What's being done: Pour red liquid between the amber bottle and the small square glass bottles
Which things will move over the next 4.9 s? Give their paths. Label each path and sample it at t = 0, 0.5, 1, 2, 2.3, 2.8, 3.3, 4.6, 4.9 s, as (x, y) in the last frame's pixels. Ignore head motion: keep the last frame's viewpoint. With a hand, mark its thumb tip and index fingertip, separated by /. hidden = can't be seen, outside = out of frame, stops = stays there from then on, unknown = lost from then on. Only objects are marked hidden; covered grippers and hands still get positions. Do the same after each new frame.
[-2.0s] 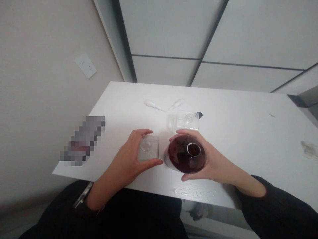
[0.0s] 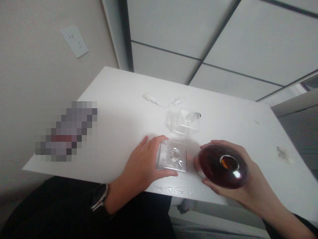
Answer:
amber bottle: (221, 165) (215, 162) (213, 160) (210, 155) stops
left hand: (175, 173)/(169, 142) (177, 174)/(165, 130) (179, 175)/(165, 127) (177, 172)/(168, 137) stops
right hand: (202, 172)/(209, 145) (204, 170)/(206, 144) (205, 169)/(205, 144) (213, 163)/(204, 138) (215, 162)/(205, 138) (217, 159)/(204, 135) (218, 160)/(204, 135) stops

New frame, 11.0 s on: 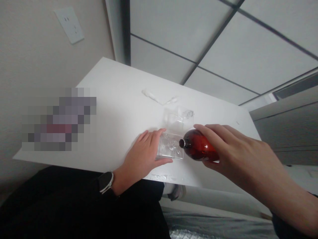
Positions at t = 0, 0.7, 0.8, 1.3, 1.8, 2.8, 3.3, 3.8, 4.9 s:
left hand: (171, 160)/(165, 132) (171, 161)/(166, 130) (172, 161)/(166, 127) (172, 161)/(162, 119) (171, 161)/(162, 119) (170, 161)/(162, 115) (170, 161)/(161, 135) (169, 161)/(162, 130) (169, 161)/(164, 128)

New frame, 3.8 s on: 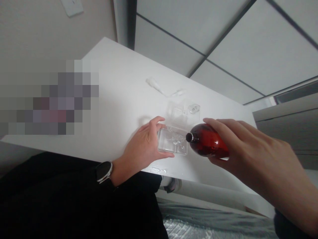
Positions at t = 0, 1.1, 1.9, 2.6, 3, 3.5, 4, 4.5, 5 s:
amber bottle: (209, 141) (210, 141) (211, 141) (211, 141) (210, 141) (246, 169) (275, 192) (267, 187) (231, 166)
small square glass bottle: (173, 140) (173, 140) (173, 140) (173, 140) (173, 139) (161, 128) (166, 128) stops
larger square glass bottle: (184, 114) (184, 114) (184, 114) (184, 114) (184, 114) (184, 114) (185, 112) (184, 142) (181, 158)
left hand: (169, 155)/(166, 123) (170, 155)/(167, 121) (170, 155)/(168, 122) (170, 155)/(168, 122) (171, 154)/(170, 124) (158, 139)/(164, 116) (192, 119)/(201, 82) (188, 158)/(201, 133) (180, 175)/(184, 145)
right hand: (218, 146)/(207, 123) (220, 146)/(207, 125) (219, 145)/(208, 124) (220, 144)/(207, 124) (216, 147)/(205, 122) (230, 173)/(234, 146) (258, 198)/(266, 167) (251, 193)/(264, 167) (228, 171)/(232, 148)

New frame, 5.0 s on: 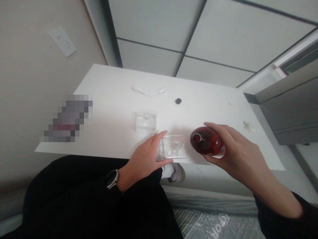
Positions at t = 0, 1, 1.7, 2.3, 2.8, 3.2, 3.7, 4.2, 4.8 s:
amber bottle: (207, 141) (199, 140) (200, 138) (201, 138) (203, 137) (204, 137) (204, 136) (206, 135) (208, 134)
right hand: (208, 146)/(204, 126) (201, 139)/(197, 124) (206, 138)/(196, 123) (205, 137)/(195, 122) (203, 138)/(194, 124) (204, 137)/(192, 122) (204, 136)/(190, 121) (206, 135)/(191, 120) (209, 134)/(192, 120)

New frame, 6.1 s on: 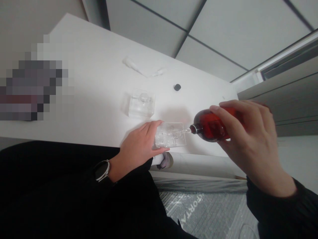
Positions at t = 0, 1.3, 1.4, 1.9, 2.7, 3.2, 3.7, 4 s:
amber bottle: (223, 123) (226, 122) (226, 122) (226, 121) (228, 120) (227, 120) stops
right hand: (214, 124)/(209, 107) (216, 123)/(206, 106) (216, 123)/(207, 106) (219, 124)/(206, 105) (218, 122)/(205, 105) (215, 122)/(206, 108) (219, 122)/(201, 108) (217, 122)/(202, 109)

